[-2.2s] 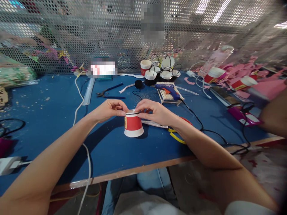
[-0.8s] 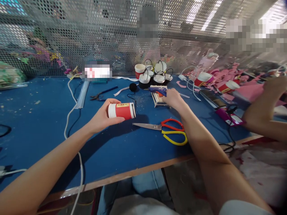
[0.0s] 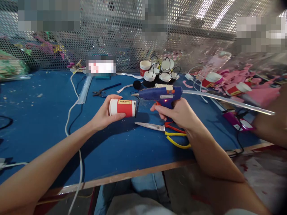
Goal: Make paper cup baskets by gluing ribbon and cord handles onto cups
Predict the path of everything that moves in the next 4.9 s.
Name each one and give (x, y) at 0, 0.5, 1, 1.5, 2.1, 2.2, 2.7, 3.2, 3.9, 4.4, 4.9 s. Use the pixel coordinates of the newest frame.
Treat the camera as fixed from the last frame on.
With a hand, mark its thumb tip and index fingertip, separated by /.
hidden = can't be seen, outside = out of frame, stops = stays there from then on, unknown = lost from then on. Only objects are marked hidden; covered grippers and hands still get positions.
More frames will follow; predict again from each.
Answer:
blue hot glue gun: (162, 96) (166, 101) (164, 100) (165, 101) (164, 99) (163, 98) (163, 97) (161, 97) (159, 99) (160, 99) (157, 102)
black cord: (137, 107) (135, 107) (135, 107) (135, 108) (136, 108) (136, 108) (136, 108) (136, 107) (136, 107) (135, 106) (133, 103)
left hand: (125, 116)/(121, 99) (123, 114)/(118, 97) (124, 115)/(119, 97) (125, 115)/(119, 98) (125, 116)/(120, 98) (125, 116)/(120, 98) (123, 117)/(119, 98) (122, 116)/(118, 98) (123, 116)/(118, 98) (122, 110)/(118, 100) (120, 108)/(117, 100)
right hand: (155, 107)/(154, 109) (154, 111)/(166, 118) (154, 110)/(162, 115) (155, 110)/(161, 115) (155, 109)/(161, 115) (155, 108)/(160, 113) (156, 106)/(159, 112) (155, 105)/(157, 112) (153, 107)/(155, 115) (152, 108)/(153, 115) (150, 111)/(152, 117)

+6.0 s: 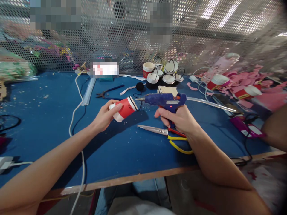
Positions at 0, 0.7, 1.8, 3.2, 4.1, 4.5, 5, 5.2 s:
red and white paper cup: (124, 109) (132, 119) (123, 109) (123, 110) (125, 111) stops
blue hot glue gun: (167, 101) (160, 106) (156, 114) (153, 117) (155, 115) (153, 116) (154, 115) (156, 113)
black cord: (136, 107) (137, 114) (126, 107) (127, 109) (127, 109) stops
left hand: (122, 105)/(122, 104) (135, 127)/(134, 110) (130, 116)/(122, 103) (131, 117)/(122, 103) (131, 118)/(123, 104) (131, 117)/(123, 105) (131, 118)/(125, 104) (131, 119)/(127, 103)
right hand: (158, 110)/(156, 116) (153, 111)/(147, 113) (146, 120)/(150, 120) (144, 122)/(148, 121) (145, 121)/(149, 120) (145, 122)/(149, 121) (145, 121)/(149, 120) (147, 119)/(150, 117)

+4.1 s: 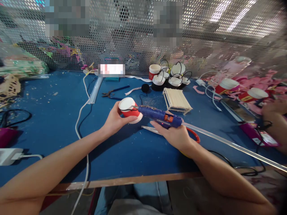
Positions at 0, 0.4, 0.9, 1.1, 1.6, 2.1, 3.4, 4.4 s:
blue hot glue gun: (161, 116) (159, 118) (161, 116) (164, 114) (166, 112) (167, 110) stops
black cord: (133, 109) (133, 110) (134, 110) (135, 110) (137, 112) (138, 113) stops
left hand: (136, 118)/(129, 104) (137, 118)/(129, 105) (137, 118)/(130, 104) (137, 119)/(133, 103) (137, 120)/(134, 103) stops
right hand: (151, 122)/(155, 121) (151, 123)/(154, 122) (151, 121)/(155, 121) (153, 119)/(156, 118) (154, 119)/(156, 119) (156, 117)/(158, 122) (155, 119)/(157, 122) (155, 115)/(159, 122)

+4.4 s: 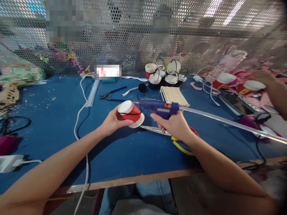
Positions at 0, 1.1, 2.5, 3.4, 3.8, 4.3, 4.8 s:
red and white paper cup: (131, 113) (123, 109) (131, 118) (132, 119) (132, 119) (133, 123) (133, 124)
blue hot glue gun: (160, 107) (175, 92) (176, 95) stops
black cord: (135, 114) (128, 105) (138, 112) (140, 112) (140, 113) (140, 114) (138, 116)
left hand: (133, 123)/(131, 105) (127, 113)/(124, 100) (133, 121)/(133, 110) (133, 123)/(134, 110) (133, 124)/(134, 111) (133, 126)/(136, 113) (133, 126)/(137, 113)
right hand: (151, 115)/(156, 121) (173, 92)/(179, 97) (144, 113)/(145, 116) (145, 113)/(146, 116) (145, 112)/(145, 115) (144, 113)/(141, 111) (143, 115)/(139, 115)

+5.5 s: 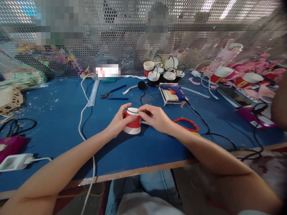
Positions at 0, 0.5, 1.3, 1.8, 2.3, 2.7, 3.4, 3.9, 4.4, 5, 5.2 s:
red and white paper cup: (133, 121) (132, 121) (132, 122) (134, 119) (132, 119) (133, 121) (133, 122) (131, 121) (137, 117) (136, 115) (136, 115)
blue hot glue gun: (175, 90) (175, 90) (175, 90) (175, 90) (175, 90) (175, 90) (175, 90) (175, 90) (175, 89) (172, 83) (165, 100)
left hand: (137, 116)/(132, 105) (136, 114)/(132, 105) (135, 114)/(132, 105) (141, 122)/(132, 103) (140, 124)/(133, 100) (138, 123)/(133, 99) (133, 117)/(134, 103) (131, 116)/(133, 104) (134, 118)/(135, 101) (132, 114)/(132, 100) (133, 114)/(132, 100)
right hand: (140, 113)/(138, 114) (140, 114)/(136, 115) (139, 114)/(137, 116) (141, 112)/(139, 112) (140, 113)/(137, 114) (139, 115)/(135, 116) (138, 118)/(132, 111) (140, 120)/(139, 122) (176, 95)/(177, 95) (167, 93)/(169, 94) (157, 108)/(158, 110)

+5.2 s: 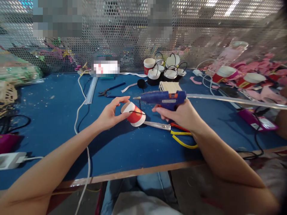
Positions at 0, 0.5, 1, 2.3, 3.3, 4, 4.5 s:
blue hot glue gun: (165, 99) (159, 109) (160, 108) (160, 107) (159, 105) (158, 110) (157, 113)
right hand: (156, 108)/(157, 110) (152, 116)/(155, 115) (153, 115)/(155, 115) (155, 113)/(155, 114) (155, 111)/(161, 114) (153, 115)/(153, 116) (151, 118)/(154, 118)

